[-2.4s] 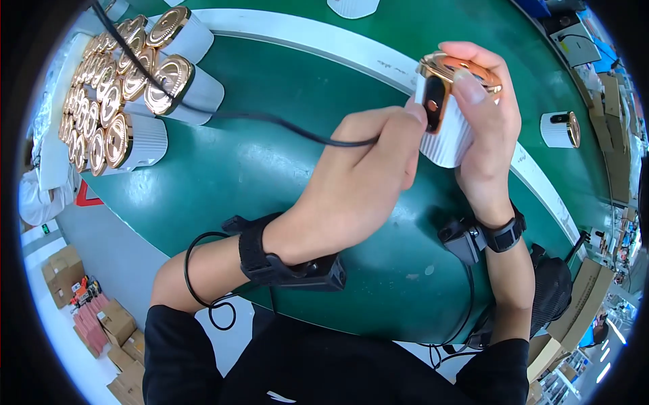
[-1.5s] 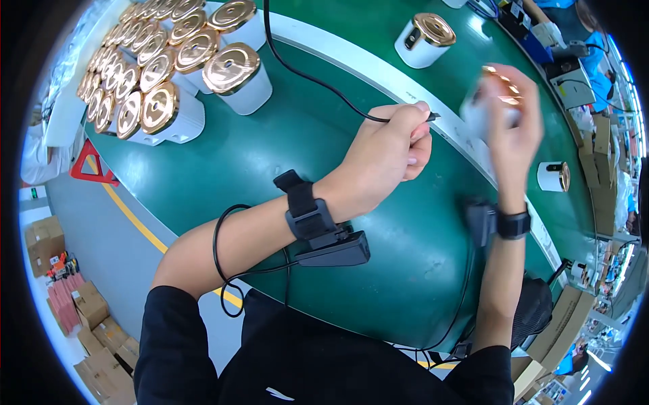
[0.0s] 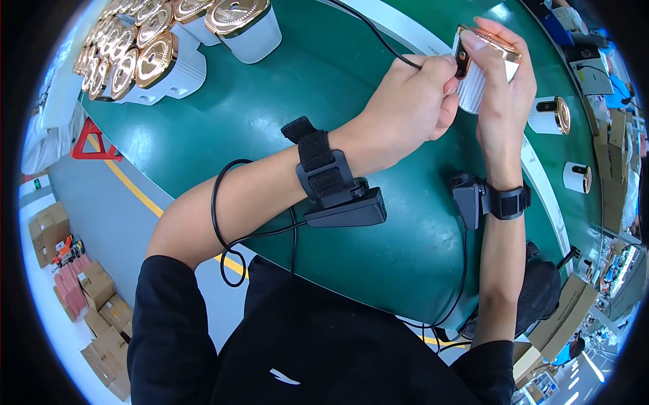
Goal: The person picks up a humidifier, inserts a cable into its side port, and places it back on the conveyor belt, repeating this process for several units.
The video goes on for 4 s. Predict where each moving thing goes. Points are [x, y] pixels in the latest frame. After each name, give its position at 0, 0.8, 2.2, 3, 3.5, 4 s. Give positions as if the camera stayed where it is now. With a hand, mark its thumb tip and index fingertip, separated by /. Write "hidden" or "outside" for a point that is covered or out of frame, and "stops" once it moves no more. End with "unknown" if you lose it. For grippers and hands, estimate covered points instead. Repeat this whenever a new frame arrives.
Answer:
black charging cable: [380, 35] [348, 10] [300, 18] [340, 15] [268, 12] [221, 23]
white humidifier with gold lid: [483, 69] [503, 59] [606, 161] stops
white humidifier with gold lid: hidden outside [551, 57] [525, 64] [538, 63] [590, 118]
left hand: [457, 57]/[434, 92] [435, 47]/[430, 92] [500, 57]/[478, 109] [478, 55]/[459, 98] [401, 19]/[384, 54] outside/[368, 22]
right hand: [475, 39]/[480, 23] [481, 35]/[506, 22] [548, 54]/[521, 10] [499, 51]/[500, 30] [535, 57]/[555, 63] outside

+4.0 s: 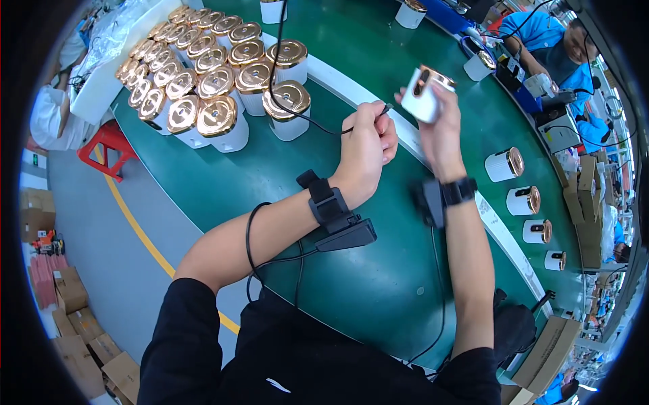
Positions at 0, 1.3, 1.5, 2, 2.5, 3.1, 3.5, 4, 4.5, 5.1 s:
black charging cable: [289, 111] [329, 110] [319, 106] [318, 94] [320, 116] [333, 114] [341, 108] [351, 105] [331, 82] [292, 92]
white humidifier with gold lid: [426, 94] [451, 134] [492, 147] [540, 207] stops
white humidifier with gold lid: [480, 65] [480, 65] [480, 65] [503, 81] [445, 108] [453, 134] [450, 140] [463, 142] [536, 177] [536, 177]
white humidifier with gold lid: [411, 12] [411, 12] [411, 12] [411, 12] [411, 12] [411, 12] [411, 12] [411, 12] [411, 12] [444, 54]
left hand: [380, 105]/[376, 133] [410, 110]/[400, 139] [400, 109]/[393, 136] [400, 102]/[393, 127] [423, 130]/[410, 159] [427, 144]/[410, 168] [429, 143]/[412, 167] [431, 137]/[418, 159] [417, 122]/[407, 141] [388, 99]/[383, 127]
right hand: [428, 86]/[424, 71] [464, 126]/[477, 111] [492, 134]/[506, 132] [500, 70]/[507, 77] [467, 128]/[465, 84] [459, 150]/[467, 104] [454, 146]/[461, 106] [462, 139]/[466, 115] [476, 90]/[499, 86] [473, 62]/[449, 52]

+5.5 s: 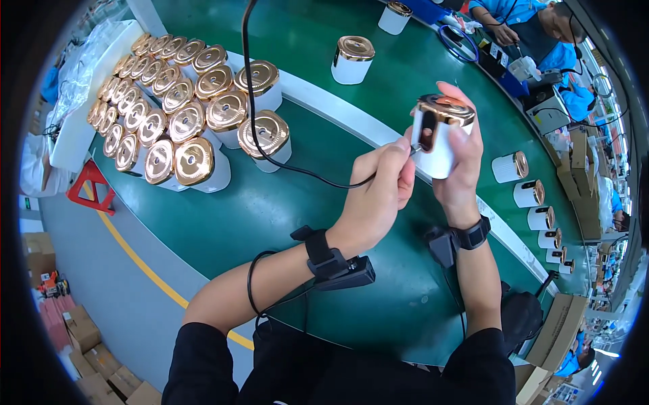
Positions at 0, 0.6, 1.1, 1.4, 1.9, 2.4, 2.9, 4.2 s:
black charging cable: [266, 155] [299, 135] [290, 143] [352, 167] [268, 147] [284, 173] [291, 162] [357, 173]
white humidifier with gold lid: [439, 136] [439, 146] [491, 133] [515, 148] stops
white humidifier with gold lid: [353, 60] [353, 60] [353, 60] [353, 60] [432, 118] [440, 148] [426, 158] [519, 226]
white humidifier with gold lid: [394, 17] [394, 17] [394, 17] [394, 17] [394, 17] [394, 17] [394, 17] [455, 84]
left hand: [402, 139]/[397, 181] [411, 142]/[403, 179] [394, 141]/[389, 172] [383, 130]/[385, 161] [401, 125]/[405, 163] [412, 155]/[410, 196] [407, 157]/[405, 197] [394, 123]/[399, 162]
right hand: [459, 125]/[438, 86] [437, 138]/[436, 103] [484, 122]/[496, 118] [437, 102]/[465, 73] [423, 110]/[416, 83] [437, 137]/[428, 103] [423, 138]/[415, 110] [462, 79]/[441, 61]

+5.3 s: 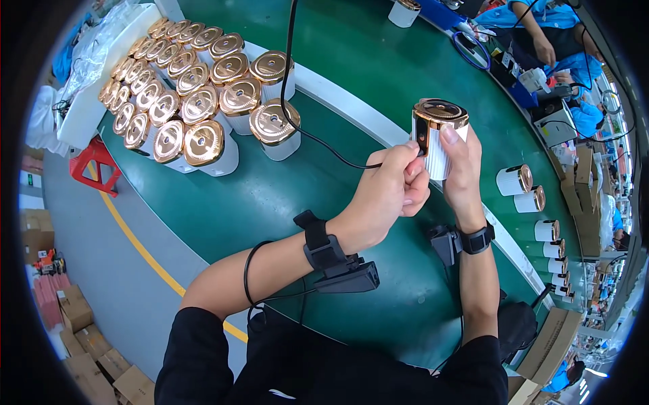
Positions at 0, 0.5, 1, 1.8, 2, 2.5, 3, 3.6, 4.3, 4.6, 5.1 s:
black charging cable: [299, 130] [310, 133] [320, 139] [311, 147] [294, 150] [298, 179] [317, 172] [288, 175] [267, 180] [298, 129] [285, 142]
white humidifier with gold lid: [439, 137] [454, 138] [451, 143] [455, 152] [465, 142] [478, 170] [471, 169] [475, 153] [288, 97] stops
white humidifier with gold lid: [404, 12] [404, 12] [404, 12] [404, 12] [404, 12] [404, 12] [404, 12] [404, 12] [404, 12] [478, 57] [460, 138]
left hand: [412, 141]/[403, 175] [423, 138]/[417, 172] [423, 144]/[411, 177] [405, 144]/[393, 183] [411, 143]/[393, 190] [438, 173]/[413, 222] [428, 170]/[406, 214] [409, 165]/[393, 218] [457, 173]/[428, 221] [452, 134]/[439, 179] [430, 138]/[418, 185]
right hand: [441, 128]/[429, 110] [456, 123]/[455, 97] [451, 133]/[450, 106] [463, 126]/[449, 102] [500, 128]/[459, 96] [508, 164]/[480, 114] [470, 167]/[476, 122] [474, 146]/[476, 126] [355, 60]/[390, 31] [473, 44]/[486, 50] [488, 126]/[462, 86]

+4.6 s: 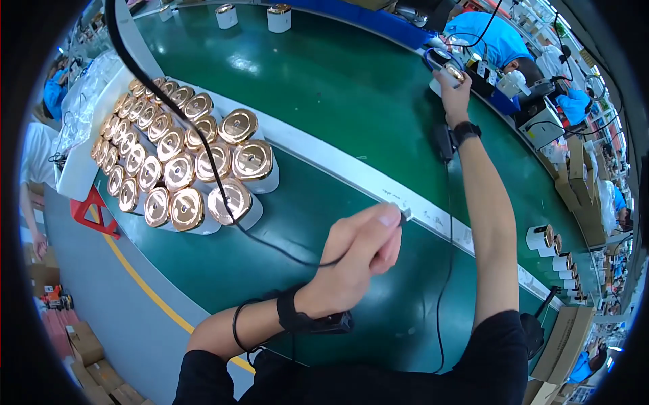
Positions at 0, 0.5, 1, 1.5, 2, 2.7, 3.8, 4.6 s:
black charging cable: [243, 231] [239, 236] [251, 253] [277, 221] [424, 195] [293, 292] [280, 129] [338, 93]
white humidifier with gold lid: [446, 79] [413, 197] [418, 200] [423, 196] [486, 146] [503, 169] stops
left hand: [389, 212]/[380, 254] [367, 218]/[361, 261] [377, 222]/[360, 258] [382, 209]/[374, 247] [423, 187]/[420, 212] [342, 318]/[329, 321] [235, 332]/[235, 339] [263, 259]/[266, 269]
right hand: [438, 68]/[454, 69] [432, 193]/[411, 141] [402, 215]/[404, 157] [398, 206]/[407, 161] [492, 143]/[514, 145] [386, 312]/[401, 295] [274, 169]/[285, 172] [357, 123]/[358, 144]

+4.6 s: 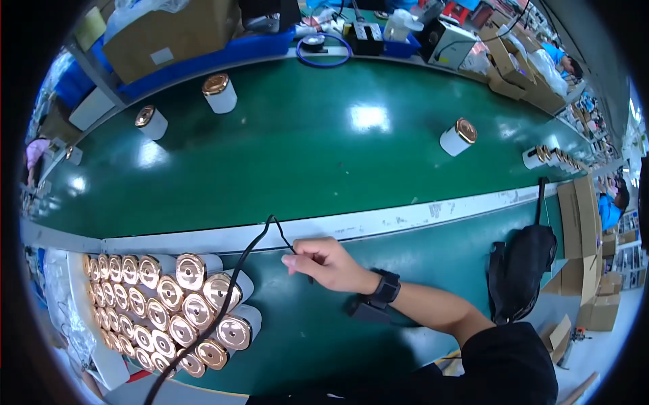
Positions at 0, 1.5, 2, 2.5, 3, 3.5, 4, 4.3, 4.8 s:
black charging cable: [253, 243] hidden hidden [267, 325] [223, 323] [252, 363] [266, 375] [269, 363] [262, 359]
white humidifier with gold lid: [219, 93] [219, 93] [219, 93] [219, 93] [289, 102] [347, 222] [366, 248] [367, 254] [367, 261]
left hand: [297, 358]/[304, 360] [415, 313]/[406, 313] [383, 286]/[385, 275] [300, 319]/[319, 322] [297, 331]/[311, 318] [319, 351]/[319, 343] [332, 351]/[330, 349] [330, 355]/[325, 351] [328, 354]/[324, 352]
right hand: [288, 261]/[302, 274] [381, 272]/[359, 282] [414, 285]/[412, 277] [311, 317]/[302, 302] [281, 125]/[315, 104] [350, 294]/[314, 273] [357, 341]/[355, 290] [350, 349]/[356, 301] [347, 347]/[353, 306]

